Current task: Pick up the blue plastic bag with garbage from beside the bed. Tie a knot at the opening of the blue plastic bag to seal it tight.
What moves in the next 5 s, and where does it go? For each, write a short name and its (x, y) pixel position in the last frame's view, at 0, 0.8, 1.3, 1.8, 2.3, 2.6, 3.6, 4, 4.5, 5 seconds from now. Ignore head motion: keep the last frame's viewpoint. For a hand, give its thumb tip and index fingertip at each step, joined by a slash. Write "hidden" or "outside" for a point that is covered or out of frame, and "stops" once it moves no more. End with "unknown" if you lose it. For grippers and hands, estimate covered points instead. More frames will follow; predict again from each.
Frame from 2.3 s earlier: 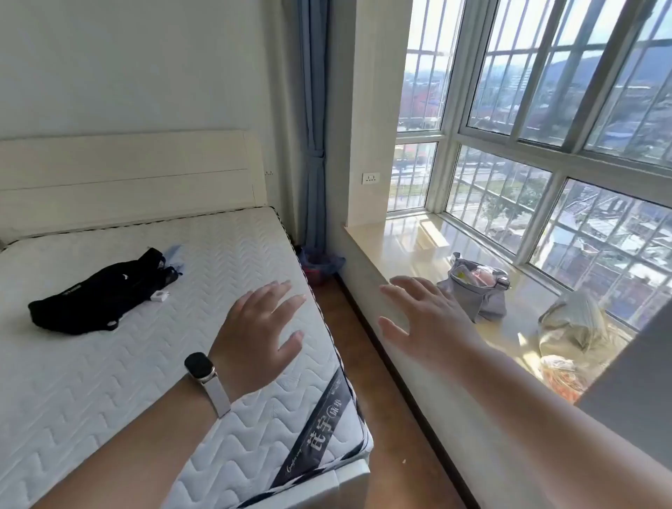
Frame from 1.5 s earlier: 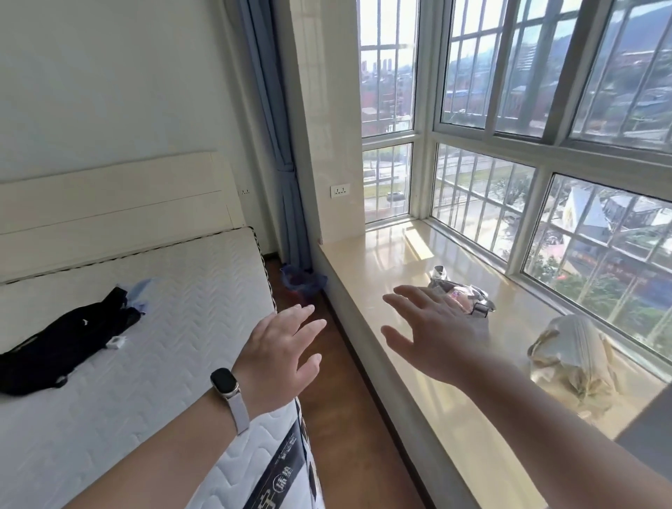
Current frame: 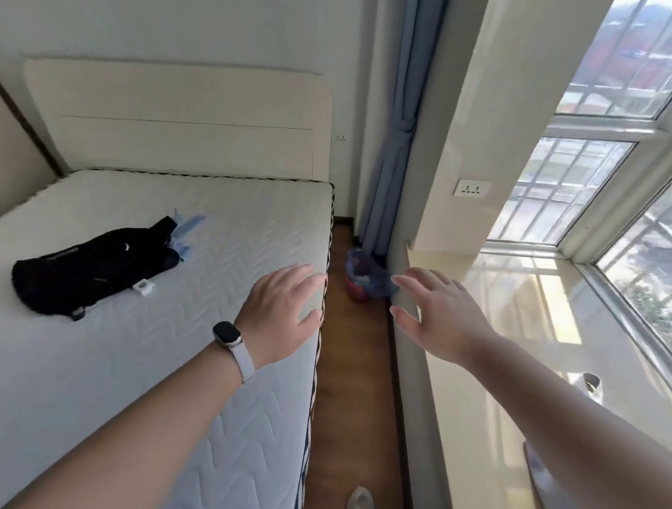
blue plastic garbage bag: (369, 275) (369, 275) (369, 275) (369, 275) (369, 275) (369, 275) (367, 274) (369, 256) (368, 227) (370, 180)
left hand: (313, 313)/(318, 283) (349, 211)/(348, 204) (350, 166)/(350, 164) (358, 156)/(357, 156) (359, 179)/(358, 176) (355, 213)/(355, 211) (354, 250)/(354, 252) (358, 235)/(358, 237) (356, 210)/(357, 212) (364, 165)/(364, 159)
right hand: (394, 309)/(395, 280) (396, 205)/(397, 197) (385, 161)/(388, 157) (392, 150)/(394, 151) (381, 176)/(383, 174) (374, 212)/(377, 210) (386, 279)/(389, 282) (385, 255)/(384, 252) (382, 218)/(380, 217) (379, 166)/(380, 162)

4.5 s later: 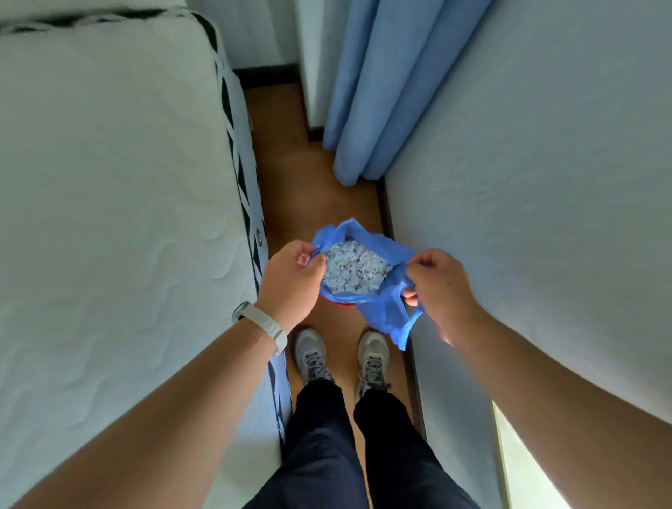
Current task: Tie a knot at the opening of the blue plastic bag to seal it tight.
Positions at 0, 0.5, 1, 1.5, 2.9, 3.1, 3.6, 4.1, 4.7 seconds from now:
blue plastic garbage bag: (364, 275) (391, 319) hidden hidden hidden hidden hidden hidden hidden
left hand: (319, 253)/(322, 262) (340, 285)/(344, 295) unknown
right hand: (414, 271)/(407, 267) (500, 316)/(507, 258) unknown

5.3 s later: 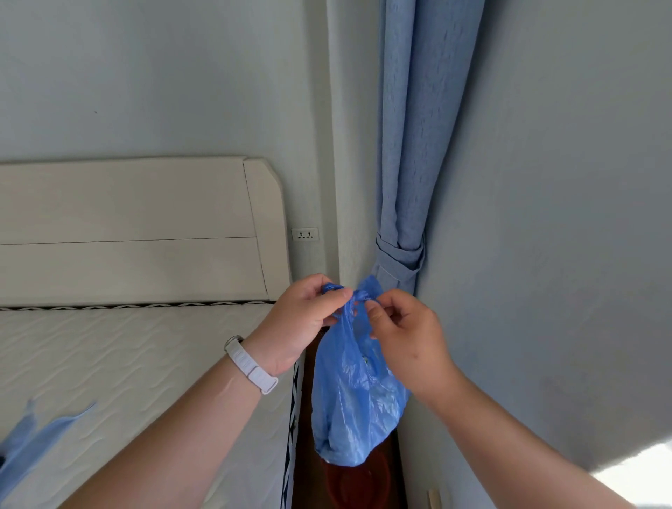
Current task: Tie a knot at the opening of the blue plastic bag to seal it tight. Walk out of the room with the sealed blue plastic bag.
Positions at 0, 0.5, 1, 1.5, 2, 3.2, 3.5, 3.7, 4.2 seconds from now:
blue plastic garbage bag: (355, 383) (354, 369) (317, 349) (298, 347) (306, 360) (262, 451) outside outside hidden
left hand: (354, 291)/(342, 302) (299, 302)/(290, 321) (250, 303)/(244, 323) (307, 271)/(302, 273) (303, 267)/(309, 269) (271, 337)/(272, 339) (189, 409)/(190, 416) outside unknown
right hand: (370, 299)/(372, 316) (408, 299)/(409, 314) (427, 295)/(420, 308) (339, 271)/(333, 276) (308, 277)/(306, 265) (280, 410)/(272, 368) (223, 484)/(214, 440) outside unknown

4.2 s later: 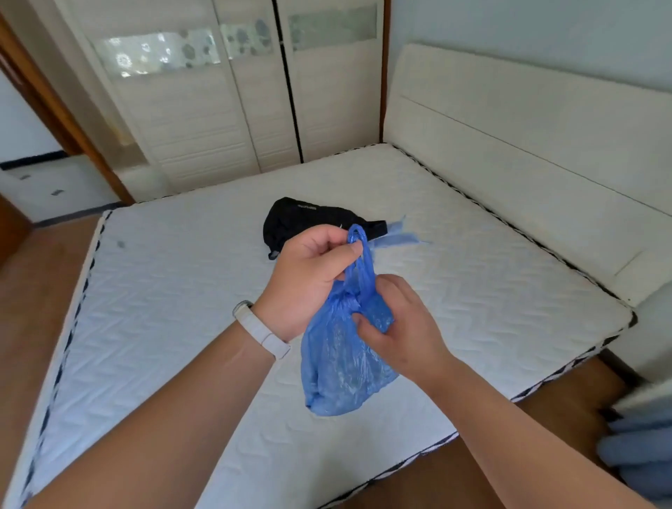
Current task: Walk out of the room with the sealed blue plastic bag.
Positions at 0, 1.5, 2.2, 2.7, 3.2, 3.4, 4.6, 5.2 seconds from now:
blue plastic garbage bag: (342, 346) outside outside hidden hidden hidden outside outside
left hand: (356, 247)/(358, 252) outside unknown
right hand: (357, 313)/(361, 290) outside outside unknown

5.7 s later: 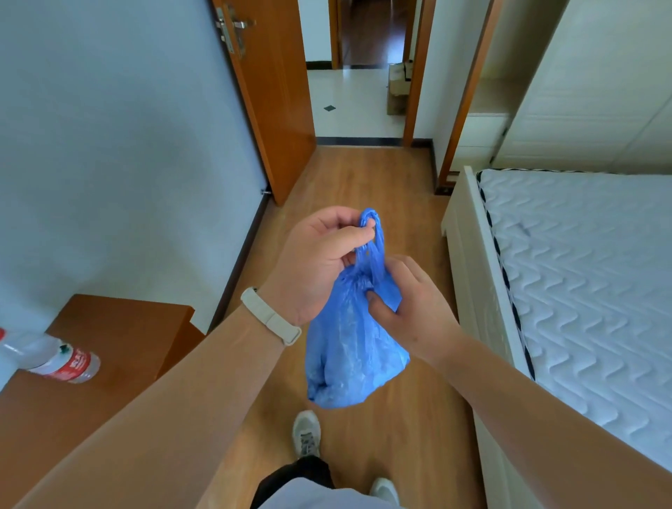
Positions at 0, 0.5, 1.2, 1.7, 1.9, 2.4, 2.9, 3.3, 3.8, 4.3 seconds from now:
blue plastic garbage bag: (351, 338) (282, 205) (292, 148) (334, 100) (335, 90) (309, 72) (291, 48) (306, 47) (328, 24) (342, 25)
left hand: (372, 229)/(374, 229) (301, 137)/(300, 135) (310, 88)/(310, 85) (350, 51)/(352, 52) (349, 40)/(351, 40) (321, 29)/(323, 29) (301, 11)/(301, 7) (315, 12)/(315, 9) outside outside
right hand: (370, 293)/(371, 267) (308, 194)/(315, 182) (315, 142)/(321, 130) (349, 100)/(353, 91) (347, 87)/(351, 81) (322, 71)/(326, 67) (305, 51)/(310, 41) (317, 47)/(321, 40) (337, 25)/(342, 22) (352, 28)/(357, 24)

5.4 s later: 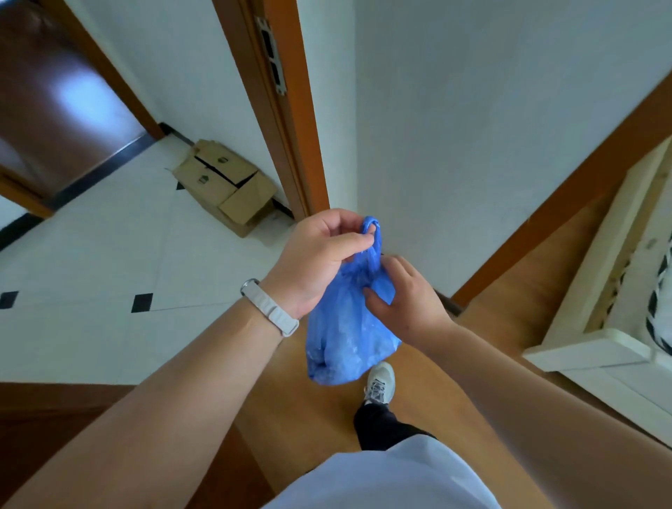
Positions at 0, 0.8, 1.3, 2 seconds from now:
blue plastic garbage bag: (349, 323) (364, 199) (368, 217) (368, 263)
left hand: (377, 236)/(378, 229) (387, 152)/(391, 148) (382, 200)/(381, 200) (376, 250)/(373, 250)
right hand: (369, 289)/(375, 273) (380, 205)/(388, 190) (375, 230)/(381, 223) (371, 272)/(379, 263)

